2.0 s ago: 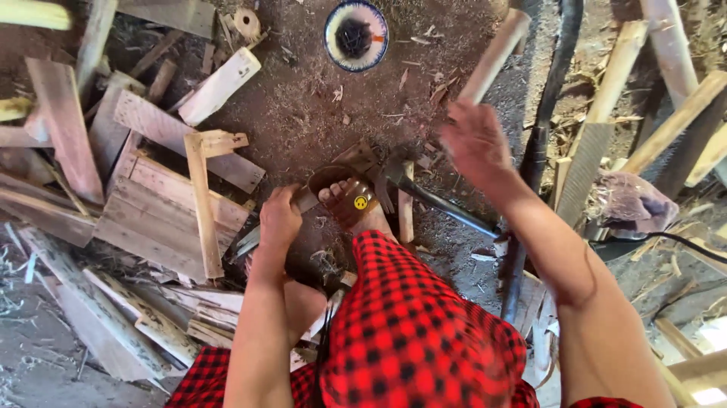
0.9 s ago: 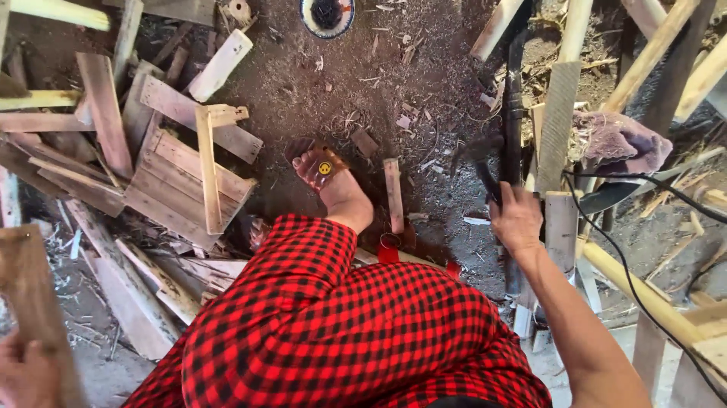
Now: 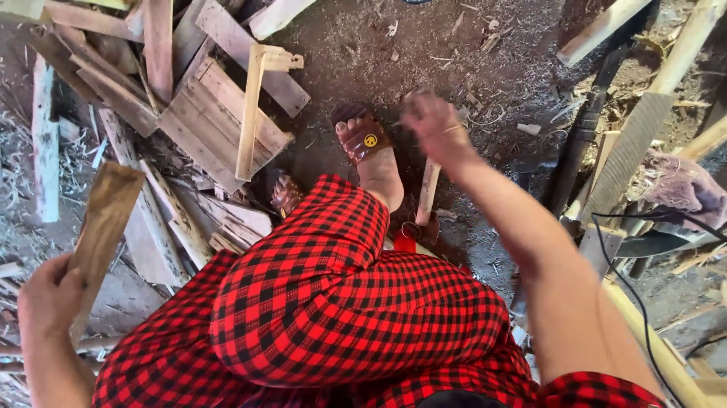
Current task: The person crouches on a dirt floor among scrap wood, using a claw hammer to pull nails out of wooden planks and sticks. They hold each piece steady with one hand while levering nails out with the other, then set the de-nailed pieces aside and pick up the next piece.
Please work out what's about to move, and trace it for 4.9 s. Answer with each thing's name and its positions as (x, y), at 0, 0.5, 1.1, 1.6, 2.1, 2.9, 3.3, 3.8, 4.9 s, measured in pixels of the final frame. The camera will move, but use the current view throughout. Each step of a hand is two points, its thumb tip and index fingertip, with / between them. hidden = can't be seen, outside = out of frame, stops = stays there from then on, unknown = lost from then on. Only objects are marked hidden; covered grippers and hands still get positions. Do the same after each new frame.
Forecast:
tapered brown plank: (99, 240) (122, 218) (157, 155) (189, 124) (187, 149) (172, 163) (165, 164) (82, 132) (82, 132)
L-shaped wooden stick with nailed block: (250, 108) (250, 108) (250, 108) (250, 108) (250, 108) (250, 108) (250, 108) (255, 86) (167, 195)
short round wooden stick: (428, 190) (429, 192) (629, 68) (613, 79) (613, 79) hidden hidden hidden hidden
small brown wood chip: (418, 113) (503, 106) hidden hidden hidden hidden hidden hidden hidden
left hand: (73, 277)/(69, 261) (102, 248)/(99, 231) (174, 174)/(174, 159) (194, 161)/(186, 147) (196, 160)/(194, 164) (198, 185)/(192, 188) (195, 192)/(185, 189) (272, 131)/(237, 99) (194, 198)/(192, 189)
right hand: (434, 123)/(435, 110) (439, 180)/(434, 172) (663, 100)/(673, 66) (425, 110)/(416, 91) (408, 139)/(401, 139) (362, 137)/(338, 121) (394, 144)/(389, 146) (288, 74)/(276, 43) unknown

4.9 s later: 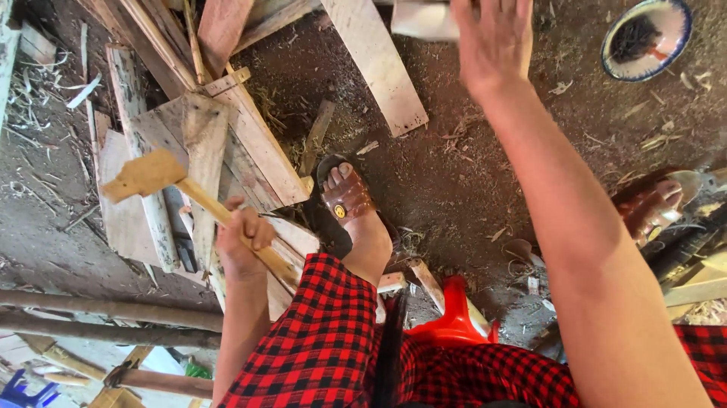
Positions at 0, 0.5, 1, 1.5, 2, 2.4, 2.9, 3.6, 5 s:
L-shaped wooden stick with nailed block: (216, 209) (206, 240) (215, 251) (203, 242) (193, 250) stops
flat pale plank with nail holes: (377, 59) (360, 42) (449, 72) (487, 141) stops
wooden panel of joined boards: (233, 147) (233, 147) (233, 147) (233, 147) (215, 163) (209, 176) (223, 173) stops
left hand: (242, 211)/(242, 200) (230, 229)/(223, 222) (234, 244)/(227, 243) (249, 204)/(249, 191) (291, 162)/(286, 158) (289, 174)/(266, 153) (396, 132)/(395, 132) (397, 145)/(400, 142) (436, 116)/(441, 111)

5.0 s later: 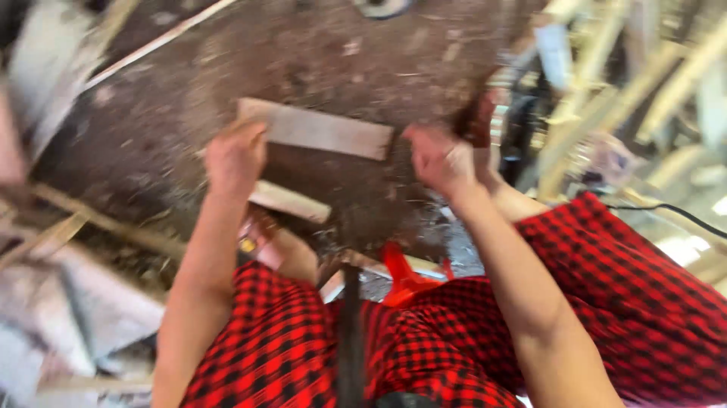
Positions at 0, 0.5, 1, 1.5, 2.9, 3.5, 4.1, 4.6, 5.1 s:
black claw hammer: hidden (518, 112) hidden hidden (541, 326) (344, 164) (347, 168) stops
left hand: (264, 139)/(263, 133) (265, 143)/(259, 141) (267, 143)/(261, 144) (263, 147)/(256, 148) (252, 132)/(240, 123) (268, 135)/(254, 131) (260, 130)/(253, 132) (280, 138)/(276, 137) (277, 132)/(273, 135)
right hand: (427, 141)/(416, 129) (525, 120)/(522, 107) unknown

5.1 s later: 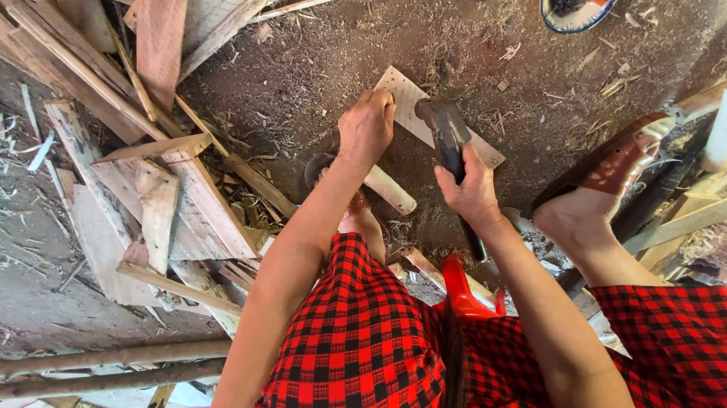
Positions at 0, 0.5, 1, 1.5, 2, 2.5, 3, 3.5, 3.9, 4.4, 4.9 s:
black claw hammer: (456, 165) (468, 159) (467, 158) (455, 157) (450, 152) (448, 152) (445, 152) (448, 147) (448, 151) (449, 149) (460, 147)
left hand: (392, 106)/(387, 107) (379, 78)/(384, 84) (394, 97)/(389, 101) (393, 100)/(374, 84) (396, 100)/(378, 88) (390, 103)/(377, 86) (391, 94)/(380, 87) (391, 103)/(382, 88) (385, 102)/(382, 90) (380, 103)/(372, 95) (377, 97)/(372, 89)
right hand: (435, 163)/(451, 159) (454, 166)/(462, 152) (453, 165)/(463, 161) (440, 163)/(447, 154) (436, 156)/(449, 124) (435, 158)/(449, 122) (434, 158)/(445, 127) (440, 154)/(448, 129) (440, 157)/(450, 124) (438, 162)/(448, 136) (445, 163)/(464, 134)

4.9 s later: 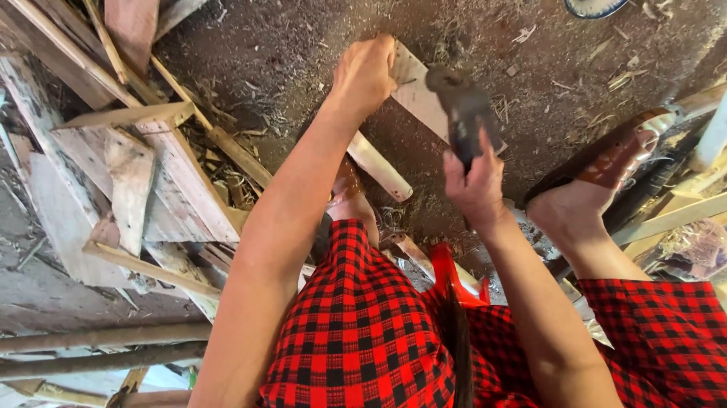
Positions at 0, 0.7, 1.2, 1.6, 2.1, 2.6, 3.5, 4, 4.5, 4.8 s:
black claw hammer: (468, 138) (484, 155) (481, 153) (479, 152) (461, 151) (461, 149) (467, 153) (466, 149) (466, 145) (471, 150)
small dark nail: (406, 82) (403, 83) (411, 86) (416, 96) (417, 94) (418, 94) stops
left hand: (383, 79)/(380, 70) (392, 87)/(386, 76) (404, 83)/(403, 82) (411, 102)/(404, 90) (408, 88)/(402, 87) (397, 82)/(398, 87) (399, 74)/(408, 67) (411, 77)/(412, 86) (416, 74)/(407, 81) (409, 74)/(411, 80)
right hand: (451, 154)/(473, 125) (474, 151)/(490, 123) (470, 152)/(485, 129) (465, 152)/(478, 128) (448, 156)/(463, 127) (448, 156)/(467, 126) (454, 156)/(471, 126) (453, 155)/(474, 123) (451, 156)/(470, 127) (458, 149)/(474, 121)

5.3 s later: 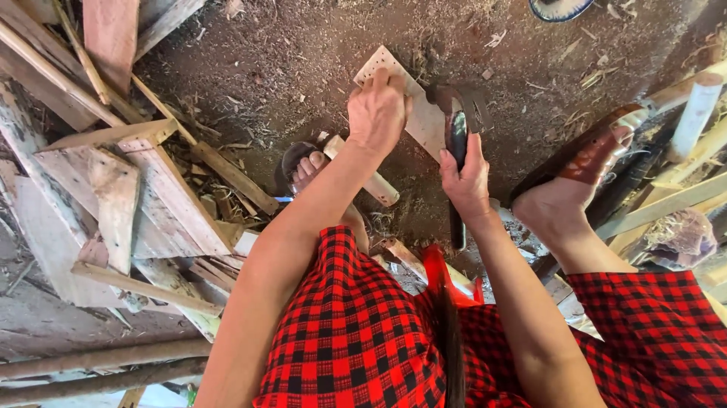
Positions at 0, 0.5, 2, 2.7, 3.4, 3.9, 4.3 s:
black claw hammer: (458, 153) (462, 153) (473, 160) (491, 153) (471, 145) (478, 153) (483, 154)
long thin wooden stick: hidden hidden outside outside outside (367, 49) (339, 20)
narrow weathered wooden slat: (170, 25) (170, 25) (170, 25) (170, 25) (170, 25) (230, 36) (237, 23)
left hand: (403, 91)/(395, 87) (397, 107)/(386, 114) (408, 107)/(405, 101) (413, 94)/(408, 99) (428, 10)/outside (297, 35)/(294, 36) outside
right hand: (446, 154)/(455, 138) (442, 148)/(457, 131) (457, 155)/(478, 131) (471, 153)/(497, 133) (463, 151)/(492, 128) (463, 155)/(486, 135) (467, 155)/(495, 133)

